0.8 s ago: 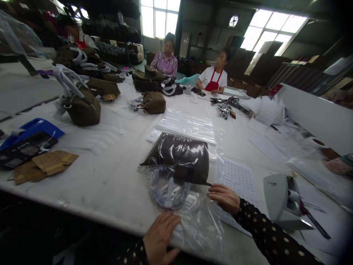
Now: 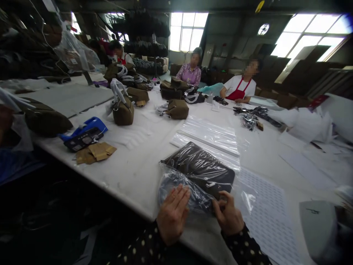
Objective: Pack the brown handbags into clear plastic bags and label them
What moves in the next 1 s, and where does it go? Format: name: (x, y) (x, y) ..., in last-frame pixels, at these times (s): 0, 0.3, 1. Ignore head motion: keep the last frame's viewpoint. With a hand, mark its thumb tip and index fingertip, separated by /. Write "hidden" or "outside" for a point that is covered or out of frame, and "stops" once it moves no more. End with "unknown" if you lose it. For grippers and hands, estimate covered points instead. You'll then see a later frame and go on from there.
left hand: (183, 208)/(188, 193) (187, 195)/(185, 180) (186, 196)/(182, 178)
right hand: (215, 200)/(219, 193) (218, 199)/(224, 189) (183, 175)/(187, 170)

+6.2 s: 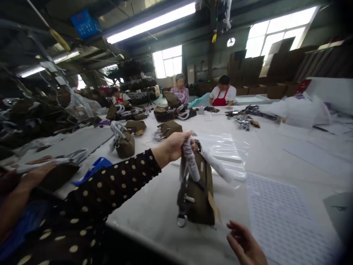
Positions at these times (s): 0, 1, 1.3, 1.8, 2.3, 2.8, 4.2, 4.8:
brown handbag with wrapped handles and tag: (196, 188) (195, 229) (203, 217) (208, 224) (209, 205) (209, 202) (209, 207) (209, 209)
black thread snips: hidden hidden hidden outside outside outside hidden (241, 181)
left hand: (192, 131)/(194, 136) (155, 197)/(153, 177) (179, 215)/(171, 195) (185, 233)/(178, 208) (205, 191)/(209, 182) (237, 174)/(232, 178) (239, 170)/(234, 174) (238, 170)/(235, 175)
right hand: (233, 236)/(234, 223) (273, 240)/(254, 234) (231, 233)/(234, 207) (239, 254)/(250, 232) (235, 225)/(239, 202) outside unknown

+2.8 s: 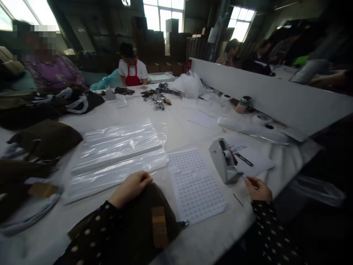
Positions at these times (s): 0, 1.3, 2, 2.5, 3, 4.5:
brown handbag with wrapped handles and tag: (138, 225) (139, 231) (141, 231) (141, 230) (141, 226) (128, 243)
black thread snips: (244, 159) hidden (159, 183) (158, 183) (159, 184) (248, 194)
left hand: (153, 179)/(150, 184) (155, 170)/(152, 177) (155, 170)/(154, 177) (154, 171)/(154, 177) (154, 170)/(154, 177) outside

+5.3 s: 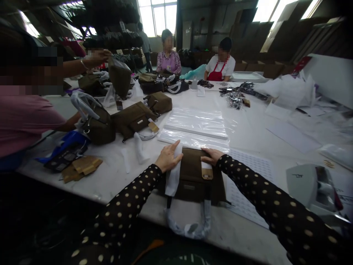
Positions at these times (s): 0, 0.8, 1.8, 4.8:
brown handbag with wrapped handles and tag: (190, 175) (184, 194) (186, 177) (183, 191)
left hand: (181, 156)/(179, 142) (184, 178)/(188, 164) (161, 149)/(164, 144) (145, 182)/(148, 177)
right hand: (201, 159)/(200, 149) (201, 173)/(200, 163) (219, 156)/(225, 140) unknown

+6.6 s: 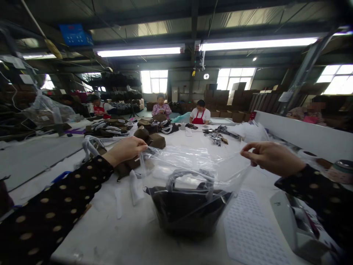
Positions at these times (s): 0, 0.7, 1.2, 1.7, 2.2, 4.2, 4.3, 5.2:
brown handbag with wrapped handles and tag: (189, 208) (194, 193) (184, 195) (177, 198) (176, 195) (188, 188) stops
clear plastic bag: (190, 190) (194, 178) (187, 177) (176, 182) (175, 177) (185, 210) stops
sheet of white labels: (256, 239) (256, 239) (256, 239) (256, 239) (256, 239) (256, 239) (256, 239) (246, 231)
left hand: (149, 150)/(147, 153) (152, 148)/(149, 150) (143, 142)/(141, 145) (138, 140)/(136, 144) (126, 149)/(126, 148) (135, 214)/(144, 210) (170, 195)/(174, 196) (232, 197)/(221, 190)
right hand: (237, 155)/(239, 158) (246, 160)/(250, 161) unknown

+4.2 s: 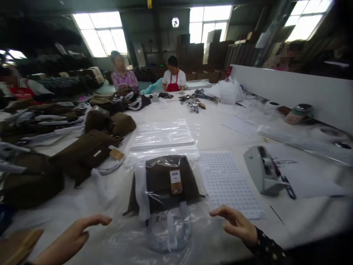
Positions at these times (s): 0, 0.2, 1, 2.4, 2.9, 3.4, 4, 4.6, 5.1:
sheet of white labels: (231, 193) (231, 193) (227, 192) (231, 187) (225, 187) (228, 187) (226, 190) (215, 178) (215, 178)
small white label sticker: hidden hidden hidden hidden hidden hidden (234, 172) (208, 164) (141, 163)
left hand: (97, 234)/(111, 222) (137, 200)/(144, 198) (212, 166)/(202, 161) (220, 164)/(216, 170) unknown
right hand: (224, 222)/(218, 215) (243, 209)/(239, 205) (240, 183)/(239, 182) (245, 178)/(244, 179) (240, 175)/(240, 173) (238, 172)/(236, 170) (236, 176)/(237, 178) (208, 164)/(209, 168) (140, 166)/(147, 165)

